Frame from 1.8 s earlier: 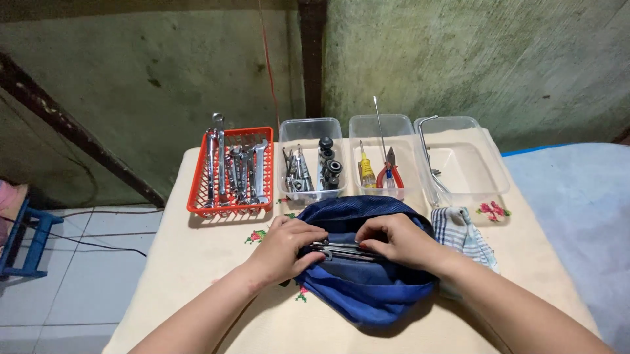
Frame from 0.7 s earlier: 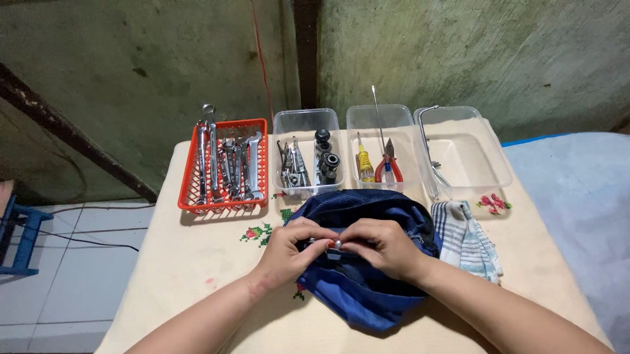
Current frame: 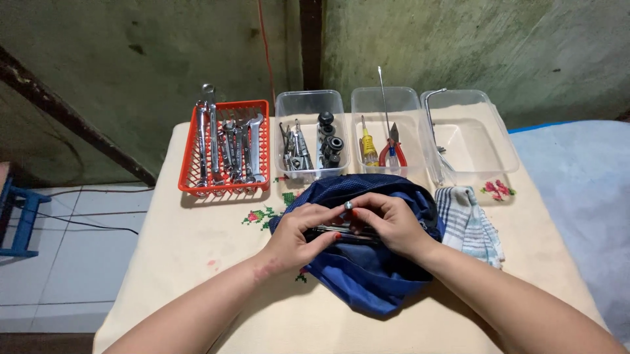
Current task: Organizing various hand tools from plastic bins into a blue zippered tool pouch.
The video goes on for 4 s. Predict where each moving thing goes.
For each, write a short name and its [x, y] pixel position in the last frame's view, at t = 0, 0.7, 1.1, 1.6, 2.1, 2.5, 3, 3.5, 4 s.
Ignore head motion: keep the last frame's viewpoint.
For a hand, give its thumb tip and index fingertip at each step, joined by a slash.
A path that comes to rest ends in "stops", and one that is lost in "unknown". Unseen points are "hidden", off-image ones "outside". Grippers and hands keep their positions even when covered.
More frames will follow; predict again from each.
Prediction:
small silver socket: [348, 206] [325, 186] [305, 154] hidden hidden hidden hidden hidden hidden
slim L-shaped hex key: hidden hidden hidden hidden hidden hidden [353, 228] [352, 225] [360, 206]
left hand: [338, 234]/[342, 203] [320, 221]/[320, 183] [295, 194]/[283, 154] [295, 195]/[282, 154] [308, 203]/[307, 181] [325, 223]/[324, 220] stops
right hand: [354, 210]/[345, 209] [329, 192]/[328, 186] [304, 156]/[308, 154] [302, 144]/[308, 145] [313, 153]/[317, 151] [355, 200]/[348, 197] [389, 225]/[397, 223] [394, 226]/[391, 215] [391, 193]/[380, 187]

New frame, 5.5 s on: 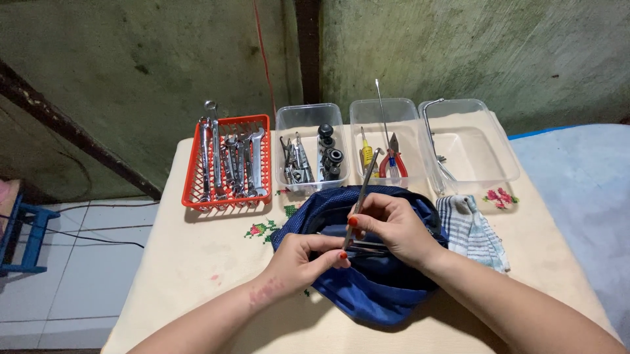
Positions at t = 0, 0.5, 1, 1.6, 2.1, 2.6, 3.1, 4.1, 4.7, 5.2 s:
slim L-shaped hex key: [361, 197] [348, 199] [391, 158] [459, 122] [438, 143] [431, 148] [431, 150] [435, 146] stops
left hand: [344, 254]/[355, 246] [347, 258]/[356, 249] [351, 263]/[358, 242] [439, 213]/[443, 173] [433, 216]/[431, 179] [433, 217]/[428, 181] [397, 211]/[398, 182] [329, 252]/[330, 224] [314, 228]/[316, 231] [328, 228]/[330, 226]
right hand: [351, 219]/[353, 221] [344, 223]/[348, 225] [385, 184]/[387, 186] [454, 138]/[456, 139] [436, 160]/[442, 166] [435, 164]/[436, 169] [437, 165]/[439, 170] [354, 247]/[357, 237] [355, 251]/[359, 239] [347, 239]/[341, 230]

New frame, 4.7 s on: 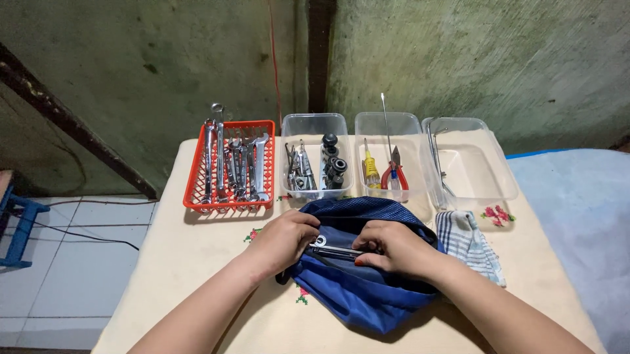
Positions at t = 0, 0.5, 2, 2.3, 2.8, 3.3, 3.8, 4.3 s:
small dark metal socket: [320, 240] hidden [342, 230] [341, 233] [340, 228] [329, 218] [302, 152] hidden
left hand: [314, 236]/[316, 238] [330, 236]/[332, 234] [337, 233]/[343, 223] [335, 232]/[342, 227] [332, 231]/[339, 222] [321, 217]/[328, 210] [285, 192]/[289, 174] [286, 198]/[290, 182]
right hand: [355, 260]/[359, 248] [348, 248]/[343, 239] [346, 231]/[344, 221] [343, 230]/[342, 225] [345, 232]/[341, 223] [333, 222]/[329, 213] [309, 154]/[304, 150] [310, 153]/[310, 155]

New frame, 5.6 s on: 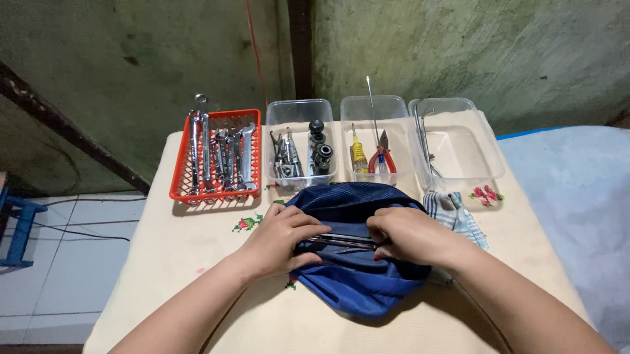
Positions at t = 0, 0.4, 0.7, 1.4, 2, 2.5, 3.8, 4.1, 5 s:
tiny silver socket: hidden hidden hidden hidden hidden [347, 215] [320, 183] [295, 144] hidden
left hand: [322, 261]/[326, 231] [321, 263]/[327, 237] [310, 223]/[309, 221] [300, 225]/[299, 223] [330, 228]/[338, 234] [330, 234]/[342, 223] [310, 218]/[315, 189] [275, 189]/[279, 162] [270, 188]/[275, 167]
right hand: [377, 255]/[384, 243] [376, 250]/[381, 237] [370, 240]/[376, 235] [353, 237]/[352, 233] [338, 239]/[332, 237] [349, 219]/[346, 209] [321, 186]/[323, 179] [295, 148]/[292, 135] [288, 161]/[288, 160]

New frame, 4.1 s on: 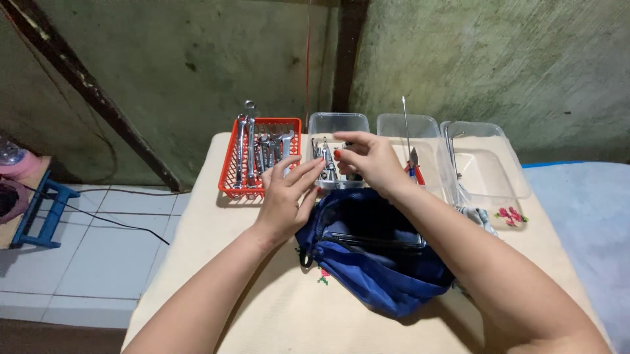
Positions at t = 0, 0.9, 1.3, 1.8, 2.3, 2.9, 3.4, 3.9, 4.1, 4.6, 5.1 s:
long L-shaped hex key: hidden hidden hidden hidden [370, 241] [381, 239] [382, 228] [390, 208] [395, 216] [404, 209] [420, 208]
left hand: [317, 189]/[324, 164] [308, 189]/[316, 170] [327, 197]/[336, 190] [375, 271]/[384, 261] [365, 288]/[371, 280] [354, 231]/[355, 233] [354, 230]/[355, 227] [356, 223]/[365, 220] [359, 232]/[370, 231] [360, 233]/[370, 225] [370, 238]/[382, 235]
right hand: [337, 153]/[335, 142] [323, 168]/[323, 166] [348, 175]/[346, 171] [392, 245]/[388, 240] [409, 244]/[406, 242] [416, 237]/[414, 237] [414, 225]/[408, 220] [435, 209]/[419, 187] [434, 208]/[426, 196] [452, 182]/[450, 170] [405, 218]/[395, 206]

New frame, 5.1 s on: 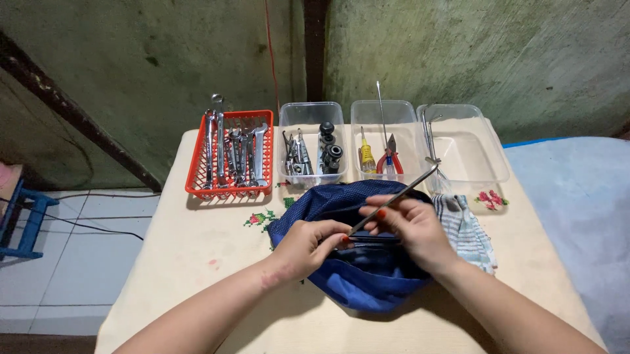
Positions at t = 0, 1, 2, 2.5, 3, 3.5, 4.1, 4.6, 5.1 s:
long L-shaped hex key: [394, 199] [464, 138] [464, 135] [443, 155] [436, 164] [436, 160] [436, 154] stops
shiny L-shaped hex key: [372, 239] [372, 239] [372, 239] [372, 239] [372, 239] [372, 239] [363, 241] [367, 240] [370, 216]
left hand: [343, 233]/[356, 229] [342, 232]/[351, 216] [432, 144]/[449, 123] [429, 157]/[441, 152] [436, 156]/[453, 155] [406, 163]/[415, 148] [348, 246]/[351, 224] [341, 237]/[340, 234] [337, 223]/[345, 219]
right hand: [379, 209]/[369, 198] [456, 163]/[449, 157] [465, 150]/[459, 155] [452, 165]/[452, 171] [446, 160]/[438, 165] [435, 158]/[429, 152] [387, 258]/[397, 238] [400, 243]/[401, 241] [404, 216]/[401, 217]

